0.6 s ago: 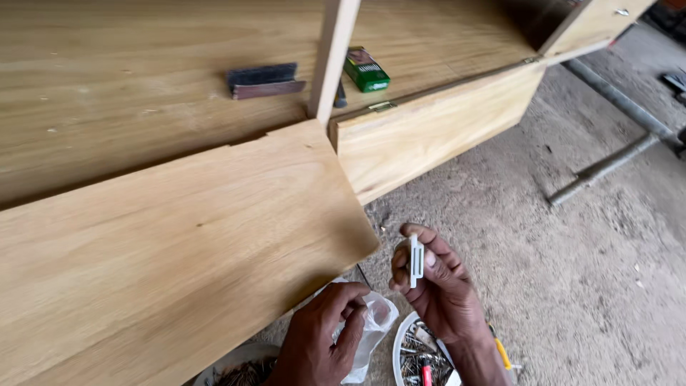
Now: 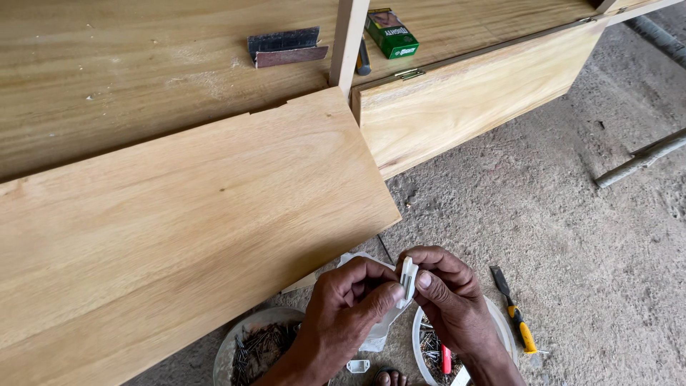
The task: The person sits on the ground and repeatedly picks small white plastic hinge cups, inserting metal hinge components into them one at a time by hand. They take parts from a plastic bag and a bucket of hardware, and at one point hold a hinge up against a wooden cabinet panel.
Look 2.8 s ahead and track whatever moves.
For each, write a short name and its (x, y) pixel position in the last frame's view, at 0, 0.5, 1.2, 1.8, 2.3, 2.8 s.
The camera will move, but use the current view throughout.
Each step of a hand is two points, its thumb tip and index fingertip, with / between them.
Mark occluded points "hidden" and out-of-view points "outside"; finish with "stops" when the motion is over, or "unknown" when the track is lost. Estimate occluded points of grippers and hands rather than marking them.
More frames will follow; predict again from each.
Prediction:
small white plastic cabinet catch with metal insert: (407, 282) (403, 284) (391, 296) (383, 300) (361, 317) (359, 306)
left hand: (399, 289)/(400, 291) (393, 290)/(397, 293) (393, 305)/(392, 304) (378, 307)/(377, 289) (358, 319)/(363, 301) (356, 306)/(357, 295)
right hand: (422, 278)/(411, 261) (416, 283)/(408, 271) (403, 293)/(395, 294) (397, 280)/(383, 294) (372, 310)/(365, 311) (464, 333)/(485, 337)

